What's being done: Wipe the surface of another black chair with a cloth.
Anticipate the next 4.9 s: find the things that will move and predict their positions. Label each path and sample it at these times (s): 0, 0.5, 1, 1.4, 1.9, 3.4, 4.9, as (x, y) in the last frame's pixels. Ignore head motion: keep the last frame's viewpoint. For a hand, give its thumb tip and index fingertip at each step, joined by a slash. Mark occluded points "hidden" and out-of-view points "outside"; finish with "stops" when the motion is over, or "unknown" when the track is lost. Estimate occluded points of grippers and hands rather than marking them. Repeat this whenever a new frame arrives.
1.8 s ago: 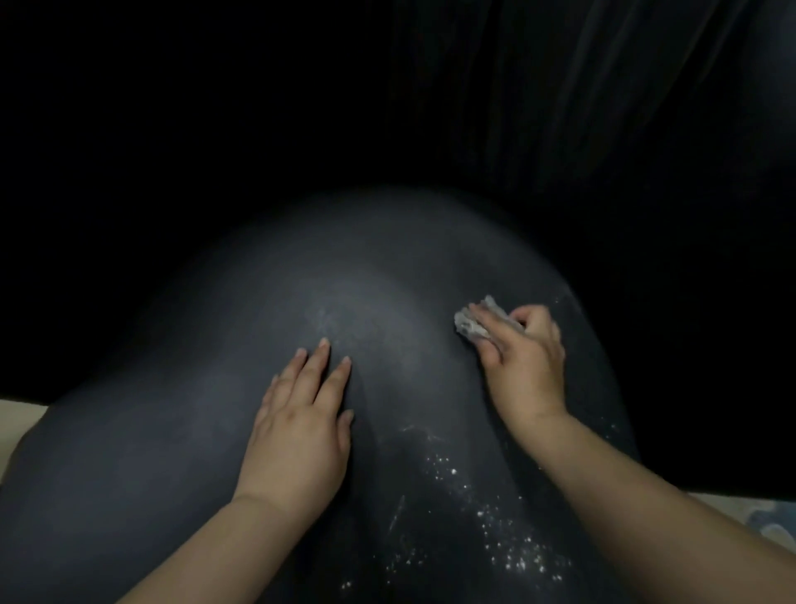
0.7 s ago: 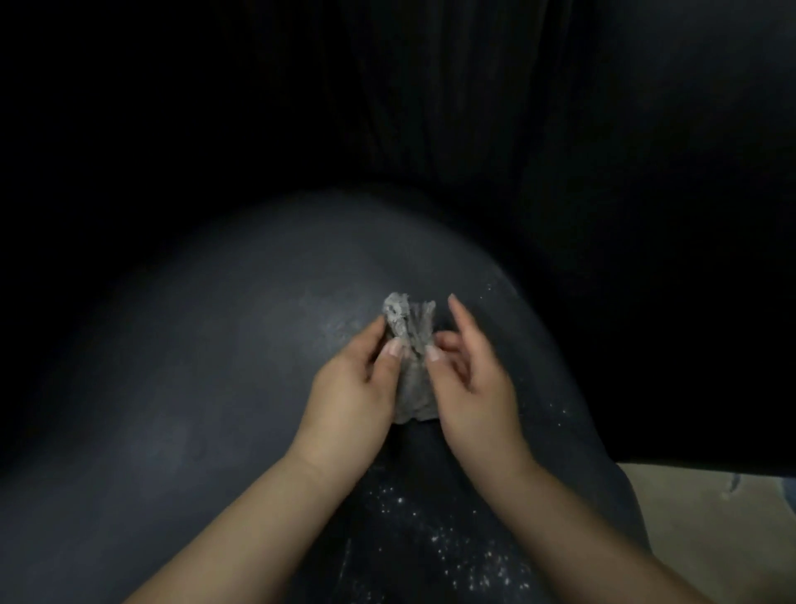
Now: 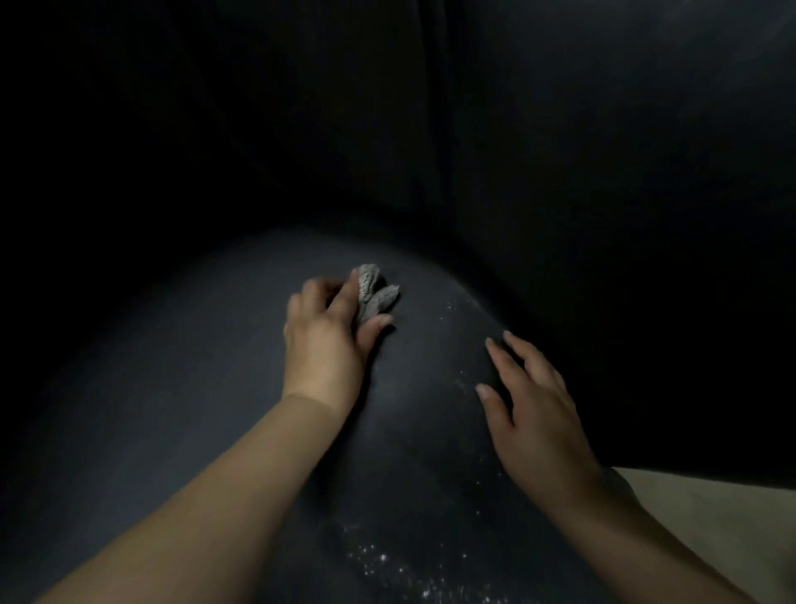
small gray cloth: (376, 294) (461, 302) (476, 310) (504, 354) (470, 372) (545, 385) (456, 492)
left hand: (381, 312)/(355, 276) (461, 307)/(452, 292) (482, 309)/(468, 299) (504, 353)/(497, 344) (442, 366)/(453, 357) (542, 385)/(540, 361) (437, 495)/(433, 467)
right hand: (480, 381)/(487, 331) (482, 396)/(486, 355) (495, 406)/(486, 367) (528, 429)/(502, 390) (546, 480)/(524, 426) (599, 589)/(554, 523) (569, 575)/(570, 527)

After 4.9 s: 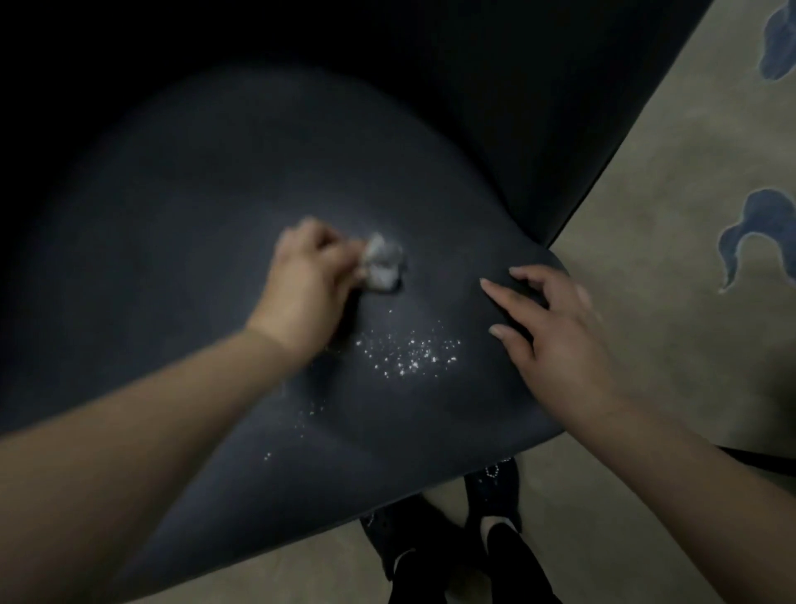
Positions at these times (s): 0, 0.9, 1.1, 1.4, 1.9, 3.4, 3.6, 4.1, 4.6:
small gray cloth: (382, 263) (412, 275) (465, 331) (426, 292) (418, 326) (411, 368) (439, 344) (426, 377) (380, 395)
left hand: (360, 260)/(362, 248) (392, 274)/(397, 263) (451, 332)/(462, 312) (401, 294)/(407, 281) (391, 330)/(401, 312) (387, 379)/(399, 343) (416, 350)/(426, 320) (407, 400)/(404, 362) (364, 421)/(359, 385)
right hand: (495, 326)/(490, 282) (489, 384)/(498, 310) (487, 385)/(498, 311) (475, 392)/(495, 306) (473, 387)/(496, 302) (475, 389)/(493, 307) (478, 387)/(493, 306) (482, 381)/(491, 306) (481, 386)/(466, 325)

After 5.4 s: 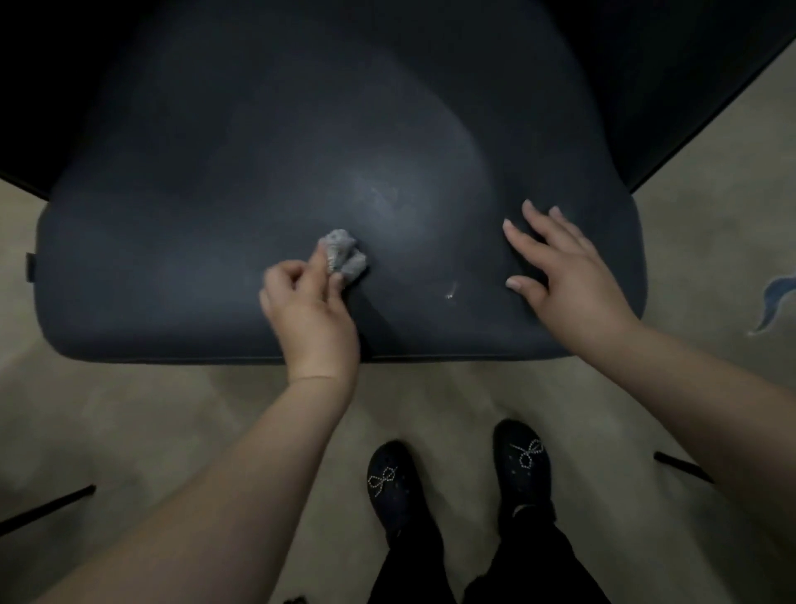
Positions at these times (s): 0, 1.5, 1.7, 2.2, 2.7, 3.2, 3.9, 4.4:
small gray cloth: (343, 257) (359, 232) (424, 222) (534, 227) (585, 192) (470, 309) (469, 413) hidden
left hand: (325, 275)/(321, 247) (352, 255)/(339, 223) (400, 229)/(401, 206) (511, 233)/(523, 203) (573, 189)/(568, 170) (454, 318)/(450, 287) (257, 428)/(311, 364) unknown
right hand: (508, 280)/(507, 221) (487, 203)/(484, 151) (499, 205)/(494, 155) (605, 276)/(594, 243) (624, 299)/(607, 260) (596, 295)/(580, 261) (446, 242)/(386, 264) unknown

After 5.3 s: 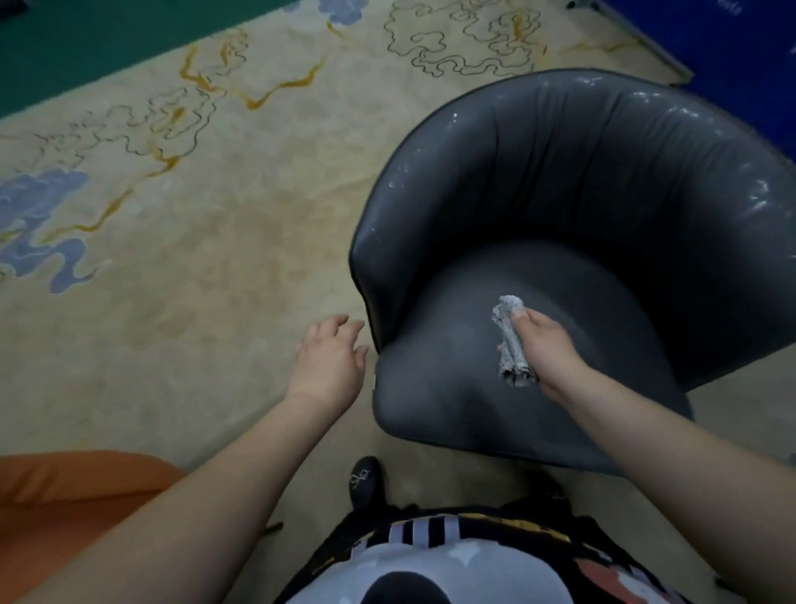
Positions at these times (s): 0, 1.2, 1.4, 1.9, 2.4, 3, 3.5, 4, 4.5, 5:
small gray cloth: (511, 341) (410, 240) (403, 241) (397, 213) (396, 194) (404, 176) (410, 169) (417, 156) (439, 129) (461, 114)
left hand: (359, 343)/(356, 318) (375, 193)/(376, 145) (377, 195)/(392, 145) (378, 200)/(398, 152) (378, 190)/(403, 140) (381, 185)/(403, 142) (391, 178)/(410, 137) (399, 166)/(418, 127) (423, 139)/(454, 106) (446, 114)/(483, 85)
right hand: (515, 310)/(500, 318) (420, 222)/(439, 221) (413, 225)/(439, 228) (392, 214)/(421, 207) (391, 200)/(413, 180) (396, 177)/(422, 162) (406, 178)/(423, 150) (414, 167)/(424, 140) (438, 137)/(449, 115) (458, 120)/(475, 100)

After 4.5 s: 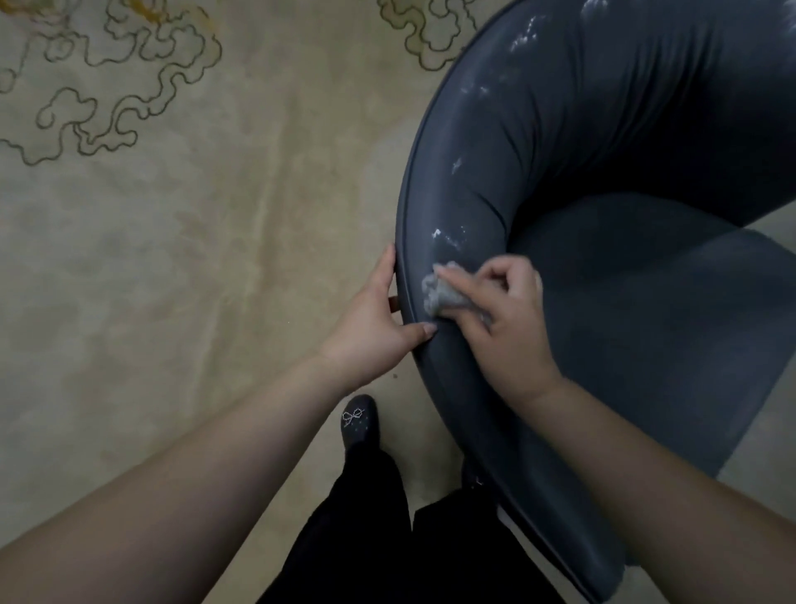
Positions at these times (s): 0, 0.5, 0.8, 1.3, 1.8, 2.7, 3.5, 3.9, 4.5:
small gray cloth: (444, 294) (443, 240) (442, 173) (417, 173) (428, 167) (498, 72) (524, 36) (522, 36) outside
left hand: (433, 326)/(405, 234) (417, 259)/(401, 165) (421, 240)/(410, 149) (419, 245)/(412, 161) (426, 204)/(426, 151) (484, 111)/(441, 64) (485, 93)/(444, 78) (485, 88)/(441, 70) (488, 91)/(443, 70)
right hand: (450, 302)/(441, 263) (443, 250)/(446, 205) (443, 184)/(443, 139) (418, 178)/(405, 157) (435, 179)/(423, 149) (496, 83)/(505, 37) (517, 48)/(526, 10) (514, 47)/(527, 9) outside

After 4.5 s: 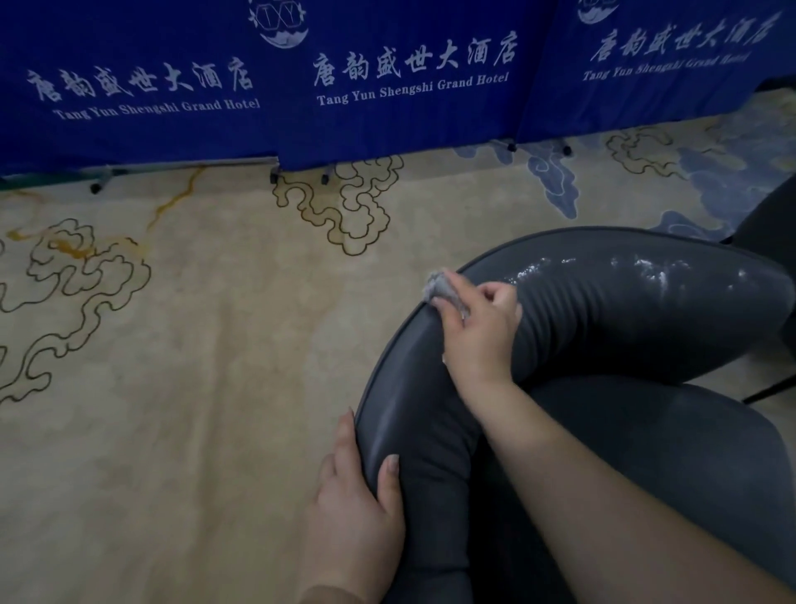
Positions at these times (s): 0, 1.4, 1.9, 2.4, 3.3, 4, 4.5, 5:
small gray cloth: (443, 293) (494, 289) (426, 356) (388, 397) (422, 339) (500, 309) (533, 272) (556, 246)
left hand: (399, 461)/(350, 403) (386, 453)/(344, 402) (386, 453)/(343, 404) (379, 448)/(343, 405) (378, 424)/(363, 418) (486, 252)/(483, 266) (488, 256)/(485, 265) (485, 259)/(482, 265)
right hand: (436, 301)/(443, 270) (486, 296)/(503, 267) (426, 364)/(428, 327) (392, 407)/(380, 372) (431, 346)/(424, 314) (497, 313)/(517, 286) (534, 277)/(552, 252) (557, 251)/(576, 230)

